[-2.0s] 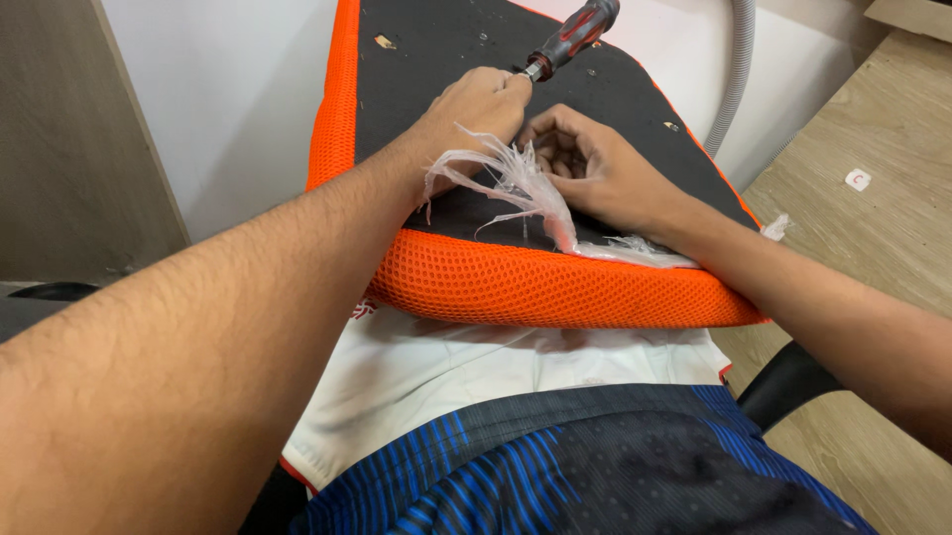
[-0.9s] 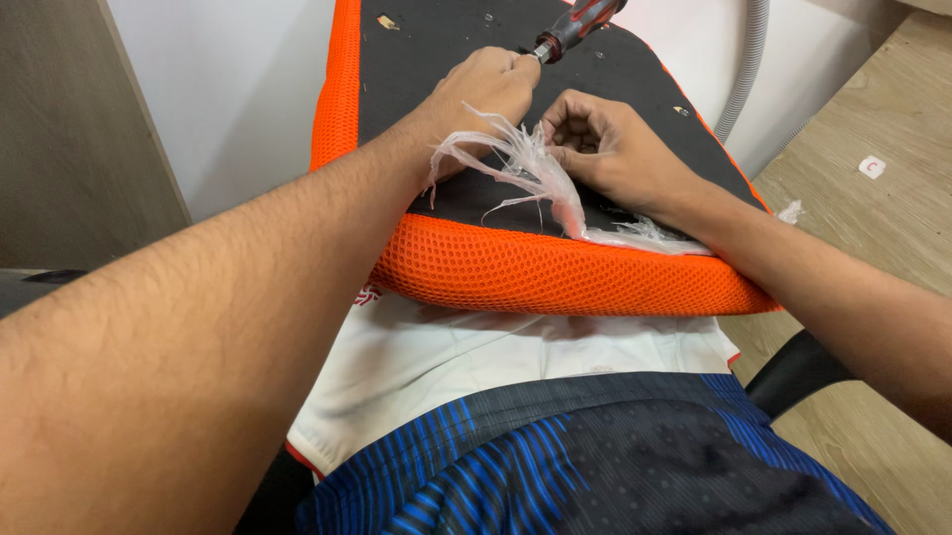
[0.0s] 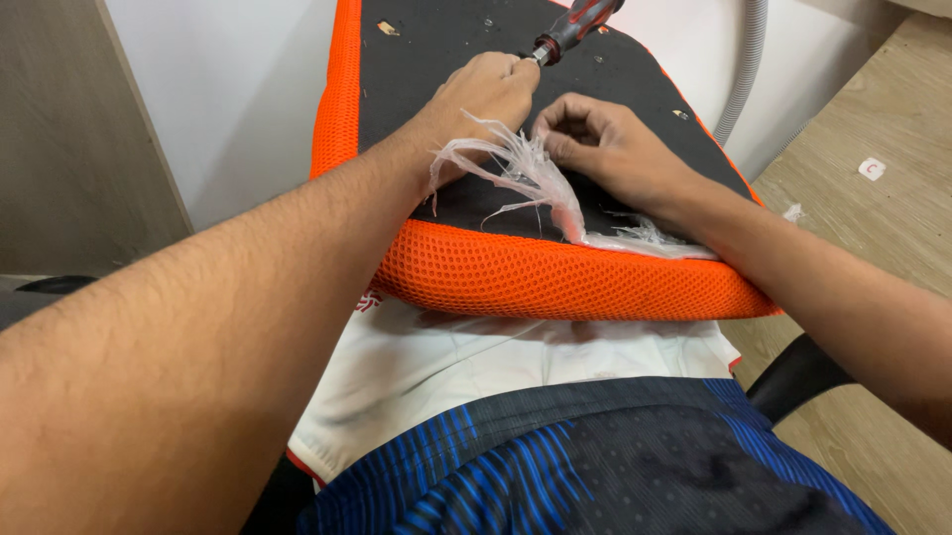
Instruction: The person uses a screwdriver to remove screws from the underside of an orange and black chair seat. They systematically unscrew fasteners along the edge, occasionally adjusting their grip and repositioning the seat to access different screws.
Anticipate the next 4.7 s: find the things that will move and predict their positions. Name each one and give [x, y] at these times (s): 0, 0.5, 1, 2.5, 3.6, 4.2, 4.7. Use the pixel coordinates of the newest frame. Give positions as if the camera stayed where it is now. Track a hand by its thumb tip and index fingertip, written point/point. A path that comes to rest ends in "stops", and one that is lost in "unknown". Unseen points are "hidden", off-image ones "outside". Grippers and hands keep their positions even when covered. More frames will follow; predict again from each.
red and black screwdriver: [547, 51] [610, 35] [657, 33] [617, 26] [581, 24] [587, 22] [593, 24]
left hand: [523, 69]/[519, 109] [589, 165]/[585, 87] [566, 193]/[560, 155] [553, 170]/[538, 122] [551, 160]/[537, 141] [548, 159]/[539, 139] [550, 153]/[544, 135]
right hand: [544, 135]/[539, 134] [605, 40]/[603, 49] [640, 39]/[641, 31] [564, 99]/[601, 48] [549, 96]/[556, 93] [554, 90]/[558, 85] [562, 88]/[553, 95]

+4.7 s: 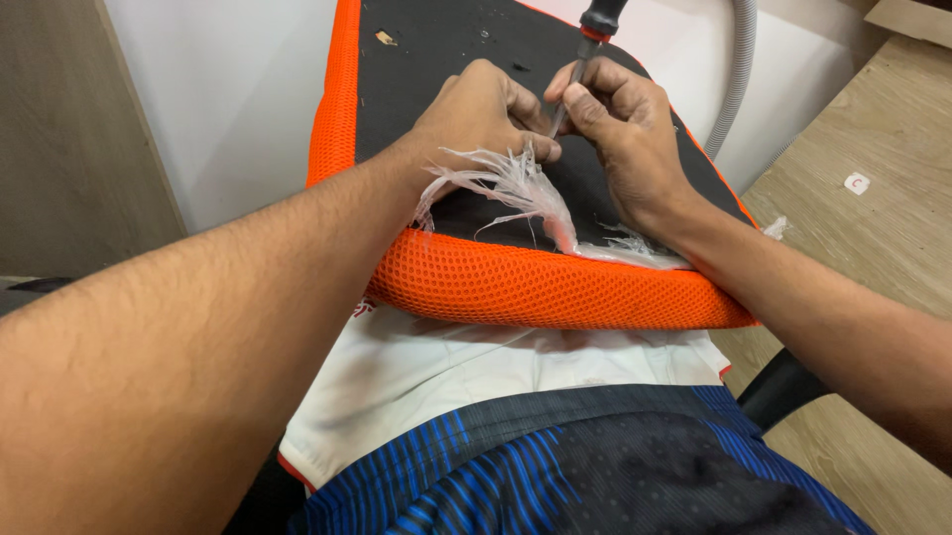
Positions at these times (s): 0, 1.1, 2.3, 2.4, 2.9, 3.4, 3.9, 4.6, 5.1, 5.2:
left hand: [551, 157]/[545, 140] [561, 158]/[549, 142] [552, 165]/[539, 142] [554, 167]/[537, 139] [554, 154]/[547, 137] [570, 154]/[561, 133] stops
right hand: [563, 94]/[554, 100] [563, 89]/[568, 76] [582, 68]/[588, 31] [587, 63]/[586, 41] [605, 51]/[590, 26] outside/[580, 21] [627, 0]/[582, 22] [635, 5]/[586, 19] outside/[606, 13] outside/[601, 10]

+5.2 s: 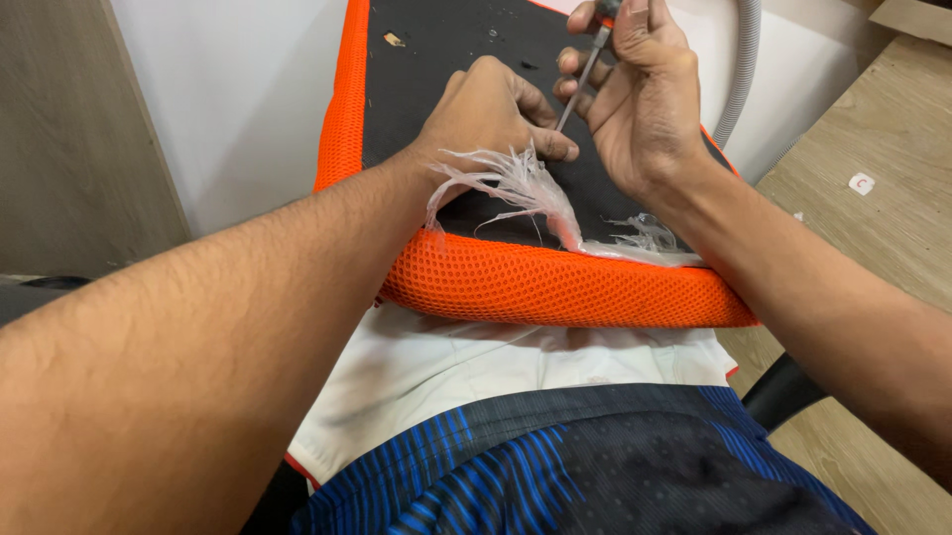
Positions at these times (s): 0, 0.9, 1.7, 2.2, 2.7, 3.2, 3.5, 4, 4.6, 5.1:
red and black screwdriver: [607, 19] [593, 21] [602, 18] [608, 21] [602, 41] [600, 47] [601, 24] [606, 26] [588, 42] [598, 35]
left hand: [566, 157]/[548, 135] [566, 151]/[553, 125] [563, 163]/[548, 134] [563, 146]/[559, 148] [564, 141]/[560, 139] [568, 142]/[561, 144] [564, 135]/[566, 147] [565, 135]/[568, 149] [563, 139]/[563, 139] [573, 143]/[568, 146]
right hand: outside/[602, 7] [634, 6]/[601, 18] outside/[597, 23] [638, 7]/[589, 9] outside [612, 7]/outside outside/[600, 5] [632, 1]/[598, 8] [600, 3]/[600, 0] [608, 7]/[611, 4]

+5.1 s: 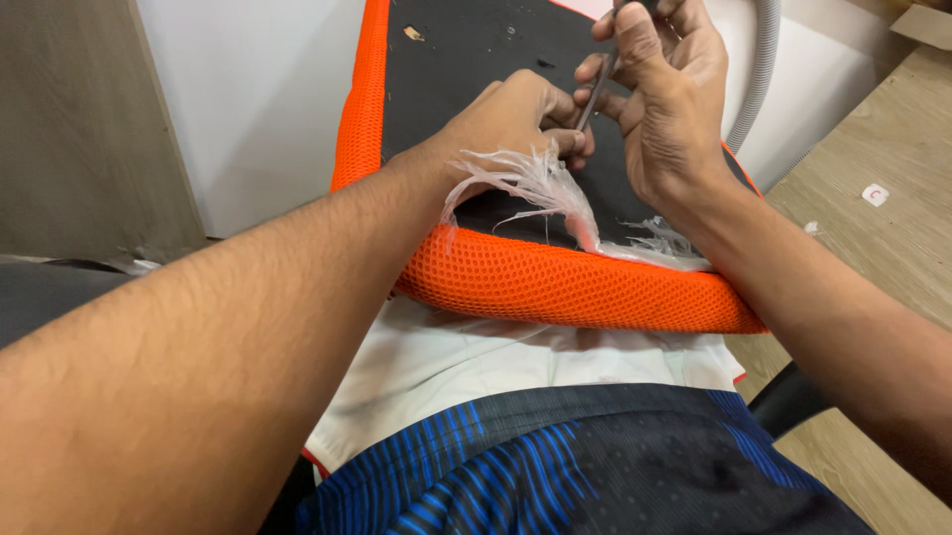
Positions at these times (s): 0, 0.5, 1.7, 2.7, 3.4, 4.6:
red and black screwdriver: [616, 36] [616, 23] [611, 56] [606, 59] [620, 31] [613, 47]
right hand: [628, 7]/[630, 5] [639, 11]/[621, 1] [619, 15]/[637, 5] [613, 14]/[624, 2] [643, 27]/[617, 22] [615, 7]/[621, 8]

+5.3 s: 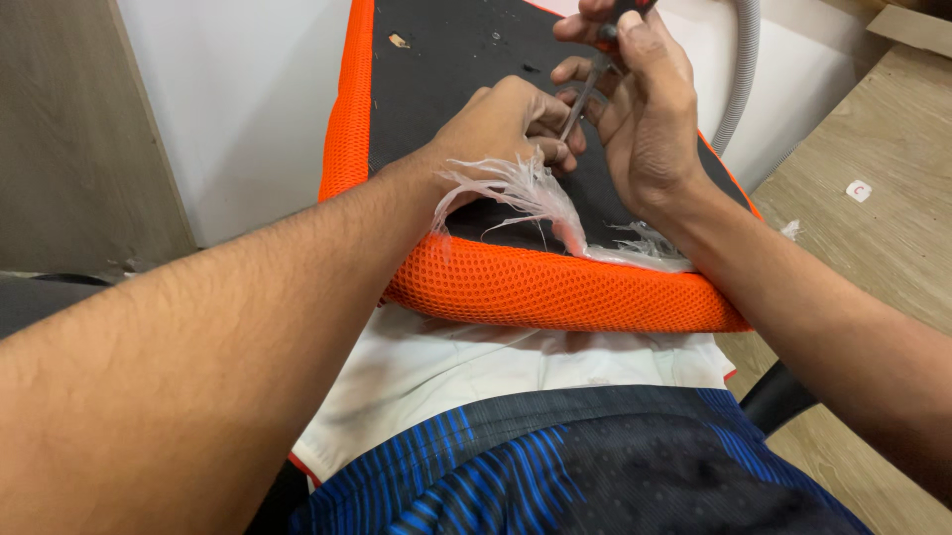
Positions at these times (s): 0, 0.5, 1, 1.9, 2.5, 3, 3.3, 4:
red and black screwdriver: [608, 39] [590, 38] [621, 19] [605, 31] [609, 26] [609, 31] [614, 30] [610, 40]
right hand: [633, 38]/[606, 30] [622, 40]/[596, 30] [621, 28]/[590, 30] [626, 34]/[597, 18] [612, 23]/[594, 25] [608, 23]/[605, 29] [618, 29]/[588, 27] [601, 26]/[610, 31]

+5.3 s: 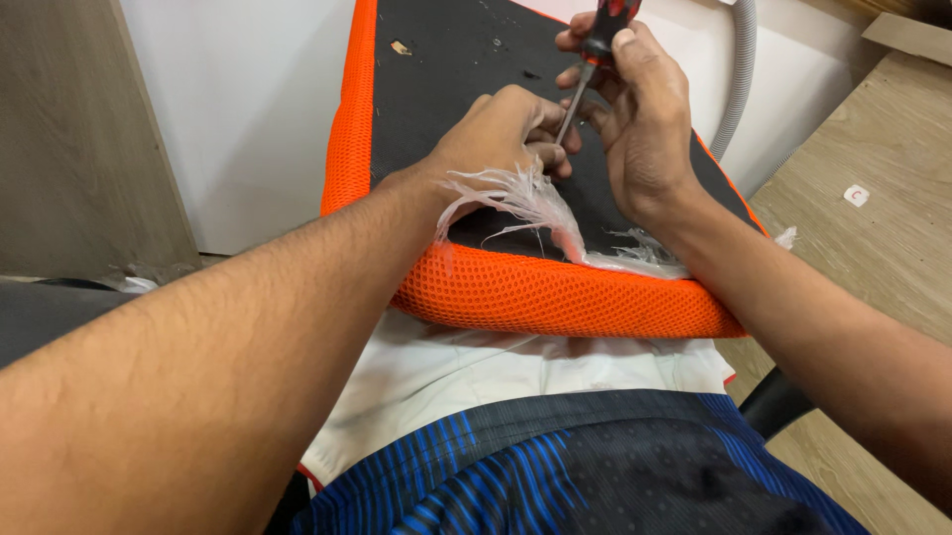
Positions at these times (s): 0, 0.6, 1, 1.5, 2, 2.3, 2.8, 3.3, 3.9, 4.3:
right hand: [622, 55]/[590, 45] [605, 46]/[595, 51] [624, 49]/[589, 44] [603, 55]/[587, 41] [594, 51]/[589, 45] [577, 56]/[590, 40] [597, 44]/[598, 48] [590, 52]/[589, 59] [612, 45]/[572, 57] [599, 44]/[585, 55]

